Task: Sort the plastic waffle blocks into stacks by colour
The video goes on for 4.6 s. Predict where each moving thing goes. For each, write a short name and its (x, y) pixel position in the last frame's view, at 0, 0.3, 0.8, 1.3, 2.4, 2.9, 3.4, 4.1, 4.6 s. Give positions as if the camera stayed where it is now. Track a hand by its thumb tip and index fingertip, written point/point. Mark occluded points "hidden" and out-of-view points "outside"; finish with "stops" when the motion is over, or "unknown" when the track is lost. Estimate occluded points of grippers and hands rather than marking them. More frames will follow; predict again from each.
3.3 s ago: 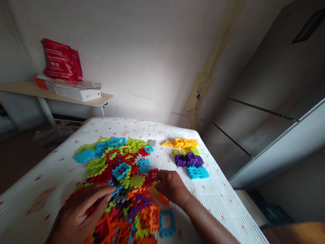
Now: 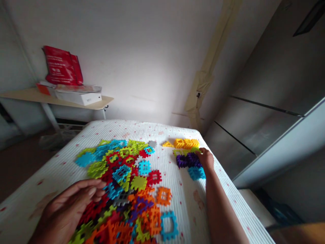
solid lime green waffle block: (139, 183) (139, 183) (139, 182) (120, 195) (169, 140) (197, 149) stops
left hand: (94, 186)/(97, 183) (99, 190)/(101, 186) (112, 203)/(116, 197) (107, 192)/(111, 188) (100, 190)/(101, 183) (98, 190)/(98, 185) (99, 191)/(99, 185) (88, 181)/(91, 179) (90, 176)/(100, 169)
right hand: (197, 151)/(199, 150) (190, 146)/(191, 143) (141, 193)/(139, 181) (130, 201)/(122, 185) (170, 149)/(172, 141) (198, 150)/(201, 148) (197, 151)/(201, 149) (196, 140)/(197, 139) (190, 141)/(190, 140)

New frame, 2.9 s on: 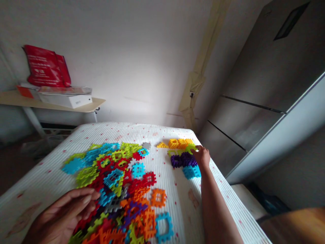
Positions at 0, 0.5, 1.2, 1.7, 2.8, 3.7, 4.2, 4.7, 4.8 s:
lime green waffle frame block: (87, 176) (87, 176) (87, 176) (86, 177) (92, 170) (121, 175) (142, 171) (156, 166) (157, 166)
lime green waffle frame block: hidden hidden hidden hidden (88, 176) (115, 186) stops
lime green waffle frame block: hidden hidden hidden hidden hidden (123, 180) (129, 176) stops
left hand: (88, 197)/(88, 191) (88, 198)/(89, 192) (76, 188)/(80, 185) (79, 183)/(90, 175) (92, 176)/(95, 171) (113, 189)/(116, 184) (108, 186)/(112, 182) (108, 190)/(113, 185) (108, 190)/(113, 185)
right hand: (192, 149)/(195, 147) (191, 150)/(195, 148) (189, 139)/(191, 139) (183, 141)/(184, 140) (182, 143)/(181, 142) (130, 181)/(131, 168) (145, 167)/(142, 162) (160, 164)/(157, 159) (161, 165)/(159, 160)

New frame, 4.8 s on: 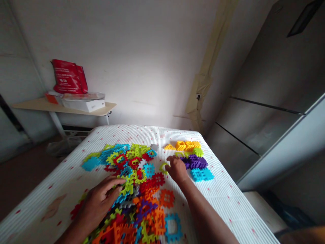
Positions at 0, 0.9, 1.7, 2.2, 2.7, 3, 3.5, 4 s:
lime green waffle frame block: (165, 167) (178, 154) (177, 153) stops
lime green waffle frame block: (128, 184) (123, 185) (122, 185) (111, 185) (112, 181) (112, 184) (119, 179) (177, 145)
left hand: (122, 187)/(125, 183) (121, 187)/(125, 183) (121, 187)/(125, 183) (114, 179)/(114, 170) (117, 184)/(118, 177) (111, 181)/(112, 180) (117, 184)/(115, 182) (114, 182)/(115, 180)
right hand: (168, 166)/(167, 161) (180, 150)/(183, 147) (180, 147)/(183, 146) (129, 189)/(126, 171) (133, 181)/(129, 183) (132, 183)/(125, 186) (118, 191)/(126, 177) (177, 149)/(182, 145)

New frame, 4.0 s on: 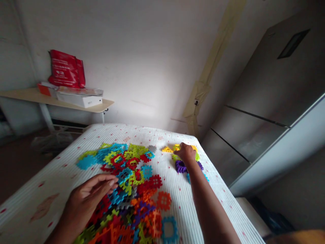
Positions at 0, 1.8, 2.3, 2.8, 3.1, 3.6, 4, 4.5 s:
lime green waffle frame block: (177, 148) (174, 157) (177, 157) stops
lime green waffle frame block: (138, 177) (138, 177) (138, 176) (140, 171) (118, 184) (114, 188) (119, 180) (117, 186)
left hand: (116, 181)/(115, 179) (115, 181)/(115, 179) (118, 185)/(118, 185) (118, 185)/(118, 184) (115, 184)/(119, 179) (112, 186)/(111, 190) (111, 179)/(104, 189) (115, 182)/(108, 192)
right hand: (176, 152)/(181, 148) (172, 159)/(177, 153) (140, 188)/(133, 170) (141, 179)/(136, 161) (118, 198)/(116, 171) (112, 203)/(111, 179) (120, 193)/(119, 171) (111, 201)/(117, 175)

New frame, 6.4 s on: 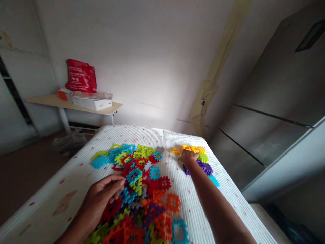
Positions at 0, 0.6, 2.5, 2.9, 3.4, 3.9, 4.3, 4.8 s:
lime green four-pane waffle block: hidden hidden (128, 162) (128, 173) (136, 187) (135, 187) (134, 187) (137, 186)
bunch of lime green waffle blocks: (145, 152) (145, 152) (142, 166) (138, 190) (142, 197) (140, 199) stops
left hand: (124, 180)/(124, 182) (122, 179)/(122, 182) (126, 159)/(128, 154) (128, 169)/(130, 165) (132, 185)/(132, 181) unknown

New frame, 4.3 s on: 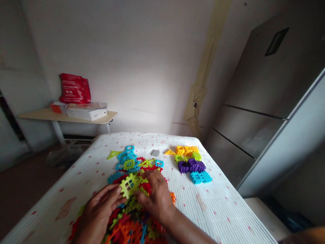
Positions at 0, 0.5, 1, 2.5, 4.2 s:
lime green four-pane waffle block: (129, 185) (132, 185) hidden hidden (199, 153)
right hand: (137, 195)/(140, 179) (131, 202)/(136, 182) (186, 155)/(188, 152) (186, 152)/(187, 151) (178, 153)/(173, 154)

